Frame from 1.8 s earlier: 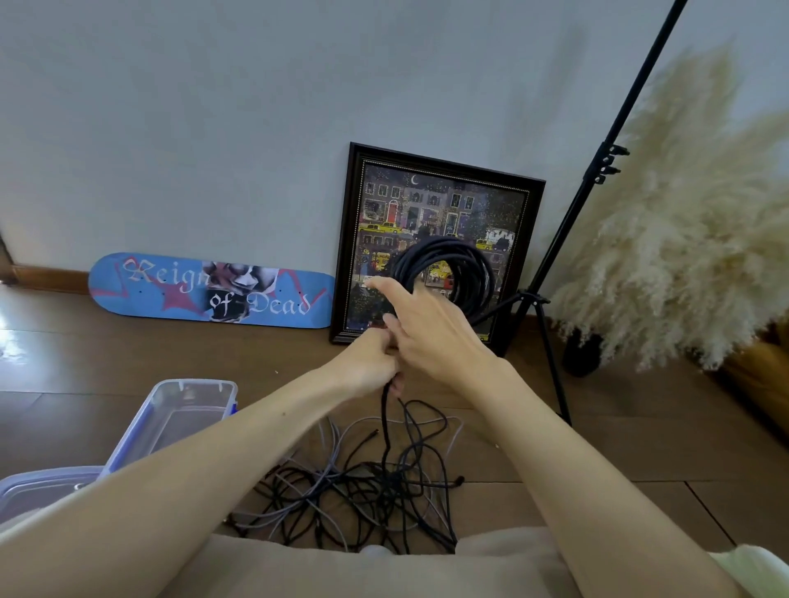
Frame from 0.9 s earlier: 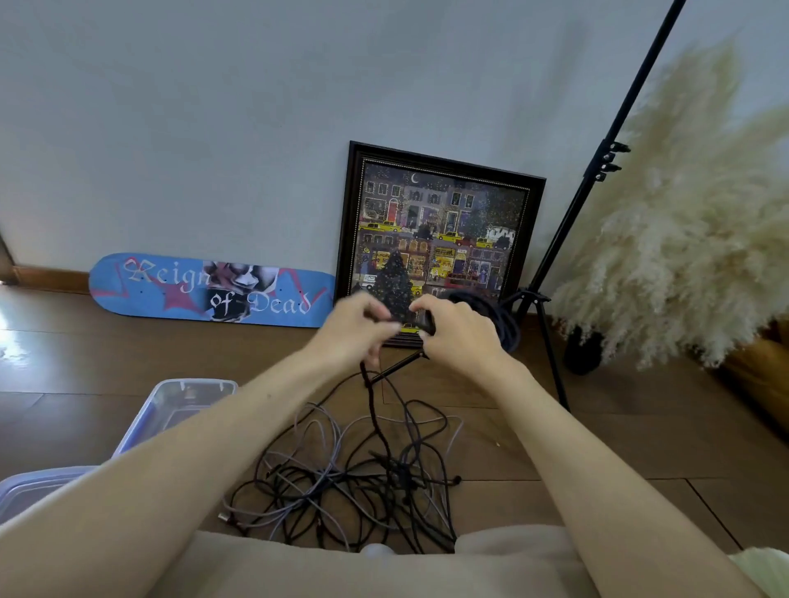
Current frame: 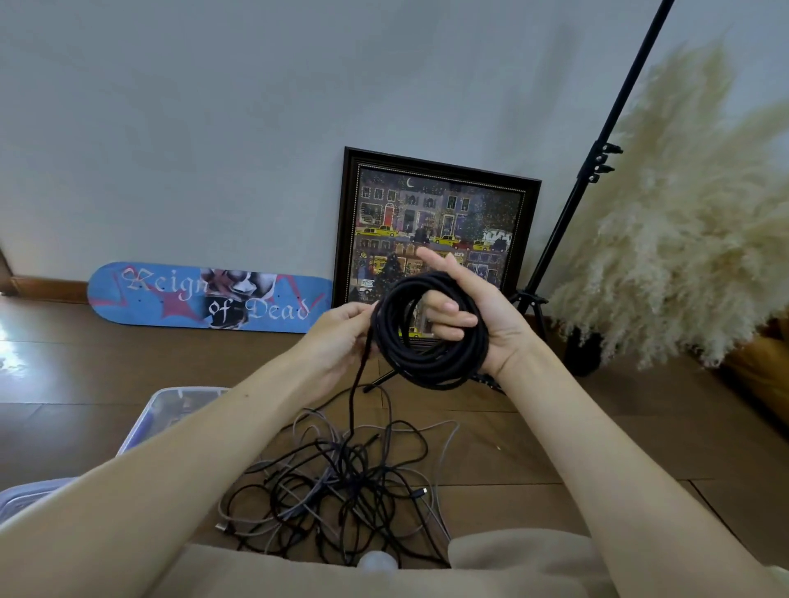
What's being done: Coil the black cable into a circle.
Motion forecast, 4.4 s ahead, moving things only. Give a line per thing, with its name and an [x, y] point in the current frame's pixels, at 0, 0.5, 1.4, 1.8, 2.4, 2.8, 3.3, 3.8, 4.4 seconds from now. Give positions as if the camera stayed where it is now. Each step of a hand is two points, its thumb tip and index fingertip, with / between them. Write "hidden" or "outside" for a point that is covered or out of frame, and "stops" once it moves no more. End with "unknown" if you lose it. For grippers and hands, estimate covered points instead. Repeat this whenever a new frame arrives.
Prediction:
thick black cable: [429, 330] [432, 322] [349, 282] [304, 289] [331, 300] [357, 304] [396, 336] [397, 350] [427, 371]
left hand: [383, 305]/[390, 319] [414, 297]/[422, 334] [331, 293]/[335, 294] [288, 295]/[298, 296] [309, 304]/[313, 312] [335, 309]/[340, 317] [376, 329]/[374, 341] [370, 328]/[357, 342] [361, 274]/[356, 289]
right hand: [441, 258]/[409, 248] [450, 250]/[415, 240] [353, 431]/[346, 425] [397, 328]/[380, 327] [415, 318]/[409, 339] [454, 297]/[431, 288] [456, 281]/[425, 295] [390, 319]/[390, 310] [425, 349]/[404, 337]

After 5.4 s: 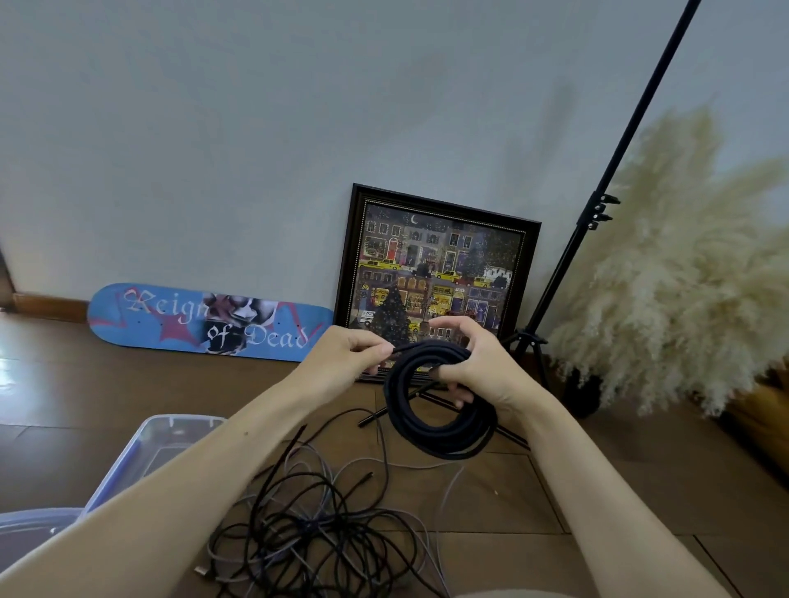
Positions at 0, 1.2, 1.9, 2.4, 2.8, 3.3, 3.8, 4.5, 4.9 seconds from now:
thick black cable: [440, 399] [404, 359] [398, 397] [409, 378] [428, 358] [402, 356] [395, 379] [415, 371] [409, 367]
left hand: [387, 341]/[399, 352] [379, 346]/[363, 337] [399, 376]/[385, 360] [374, 314]/[388, 351] [415, 361]/[401, 350] [384, 350]/[366, 351] [378, 372]/[384, 350] [382, 326]/[383, 340] [389, 310]/[366, 355]
right hand: [433, 376]/[426, 325] [410, 354]/[420, 319] [403, 368]/[393, 318] [419, 359]/[420, 310] [443, 356]/[457, 325] [405, 367]/[406, 345] [383, 394]/[377, 317] [419, 360]/[419, 361] [418, 360]/[416, 355]

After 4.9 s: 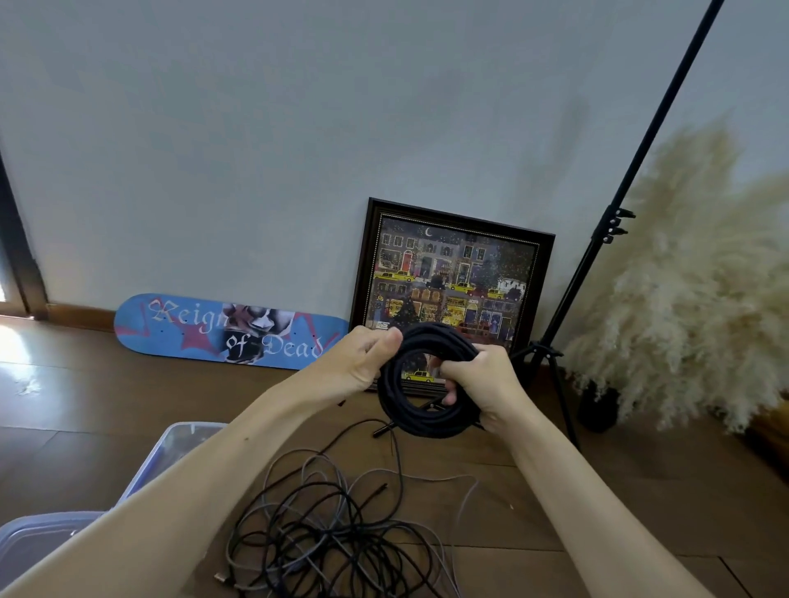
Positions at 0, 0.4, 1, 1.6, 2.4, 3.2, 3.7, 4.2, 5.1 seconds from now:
thick black cable: [429, 380] [429, 382] [438, 375] [407, 385] [377, 349] [401, 367] [425, 373] [434, 399] [447, 409]
left hand: [412, 325]/[387, 368] [408, 343]/[420, 343] [409, 347]/[392, 345] [393, 370]/[387, 371] [360, 330]/[361, 338] [380, 347]/[377, 350] [404, 325]/[422, 361] [363, 321]/[381, 321] [366, 354]/[373, 303]
right hand: [437, 372]/[434, 367] [440, 383]/[432, 374] [447, 379]/[440, 369] [433, 331]/[407, 362] [398, 393]/[396, 384] [433, 324]/[402, 324] [430, 360]/[461, 360] [430, 387]/[446, 383] [448, 397]/[439, 381]

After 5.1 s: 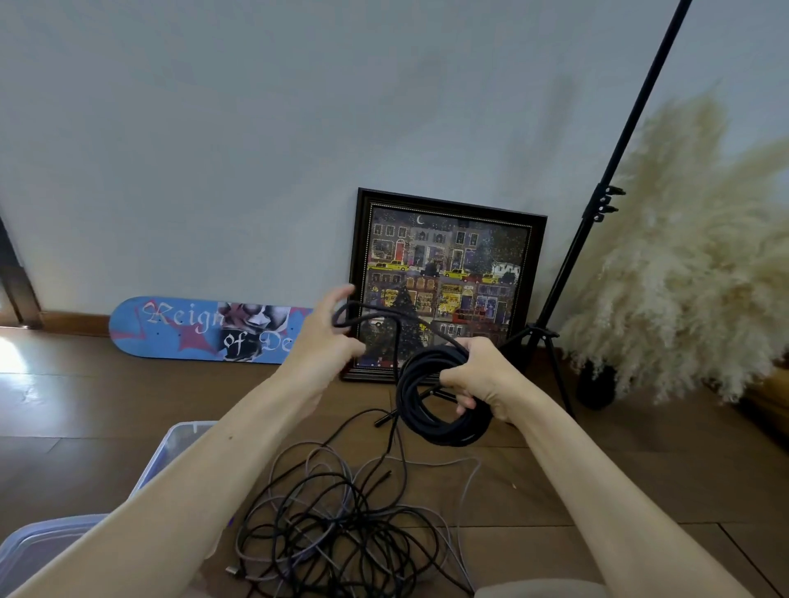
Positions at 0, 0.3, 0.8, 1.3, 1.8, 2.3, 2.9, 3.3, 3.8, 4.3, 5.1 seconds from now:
thick black cable: [444, 395] [446, 398] [446, 379] [433, 378] [407, 385] [398, 405] [410, 382] [425, 361] [419, 362] [374, 339] [382, 342]
left hand: [360, 344]/[364, 293] [378, 317]/[383, 335] [342, 306]/[377, 351] [390, 346]/[413, 375] [399, 377]/[381, 387] [372, 318]/[360, 357] [377, 342]/[396, 347] [371, 308]/[381, 362] [415, 330]/[407, 339] [348, 336]/[347, 328] [355, 336]/[354, 331]
right hand: [444, 383]/[434, 367] [447, 385]/[438, 375] [445, 360]/[448, 340] [430, 359]/[439, 359] [387, 340]/[408, 378] [402, 392]/[405, 375] [419, 351]/[446, 343] [436, 335]/[461, 330] [430, 339]/[456, 338] [402, 352]/[394, 338] [436, 328]/[416, 352]

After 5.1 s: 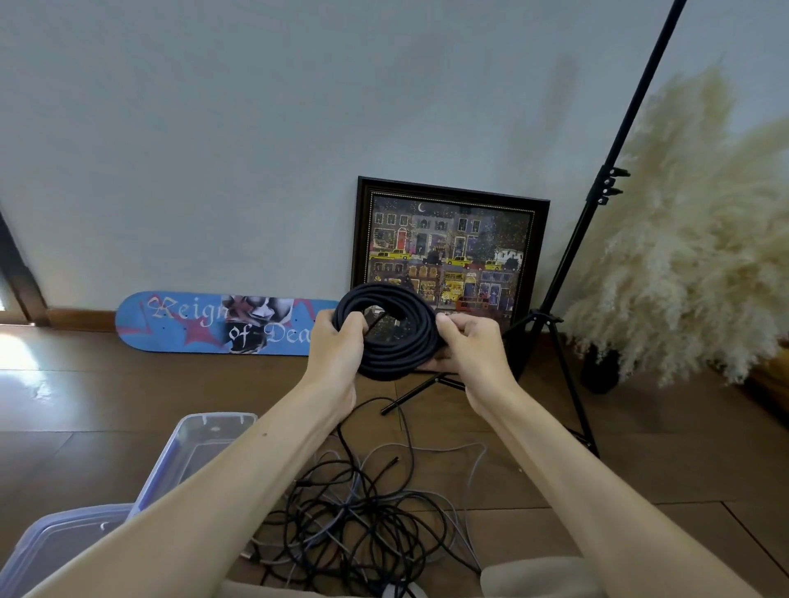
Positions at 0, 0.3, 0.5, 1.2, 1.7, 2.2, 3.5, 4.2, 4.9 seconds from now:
thick black cable: [387, 330] [403, 339] [406, 348] [412, 355] [412, 364] [410, 363] [404, 357] [408, 392] [419, 411]
left hand: [360, 325]/[359, 321] [378, 332]/[376, 326] [381, 336]/[382, 330] [387, 339]/[389, 335] [392, 341]/[394, 337] [387, 342]/[398, 332] [374, 348]/[387, 337] [390, 370]/[419, 354] [416, 382]/[401, 364]
right hand: [440, 316]/[420, 340] [450, 317]/[444, 353] [445, 311]/[433, 334] [438, 317]/[432, 338] [433, 325]/[433, 334] [439, 320]/[438, 346] [474, 312]/[461, 303] [433, 333]/[414, 332] [419, 386]/[390, 364]

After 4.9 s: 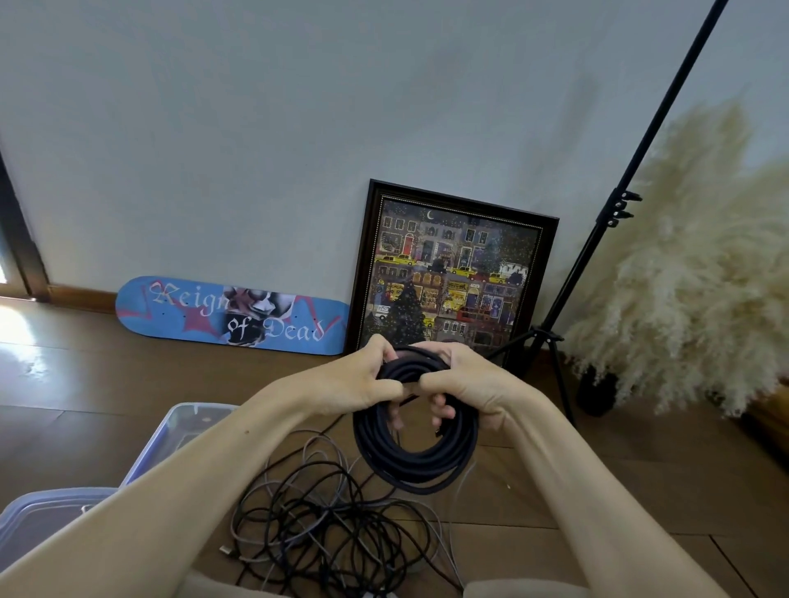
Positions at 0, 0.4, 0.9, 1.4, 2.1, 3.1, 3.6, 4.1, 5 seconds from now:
thick black cable: [414, 419] [442, 409] [455, 379] [451, 361] [402, 369] [428, 376] [437, 362] [424, 367] [422, 399]
left hand: [413, 389]/[399, 370] [404, 365]/[408, 381] [392, 339]/[420, 325] [443, 353]/[418, 350] [384, 346]/[365, 339] [418, 350]/[406, 348] [429, 335]/[412, 355] [406, 358]/[392, 364] [416, 375]/[396, 364]
right hand: [416, 394]/[388, 369] [445, 384]/[414, 365] [465, 355]/[453, 322] [464, 339]/[475, 306] [408, 358]/[436, 309] [441, 364]/[433, 346] [452, 361]/[465, 348] [423, 364]/[437, 355] [428, 370]/[422, 364]

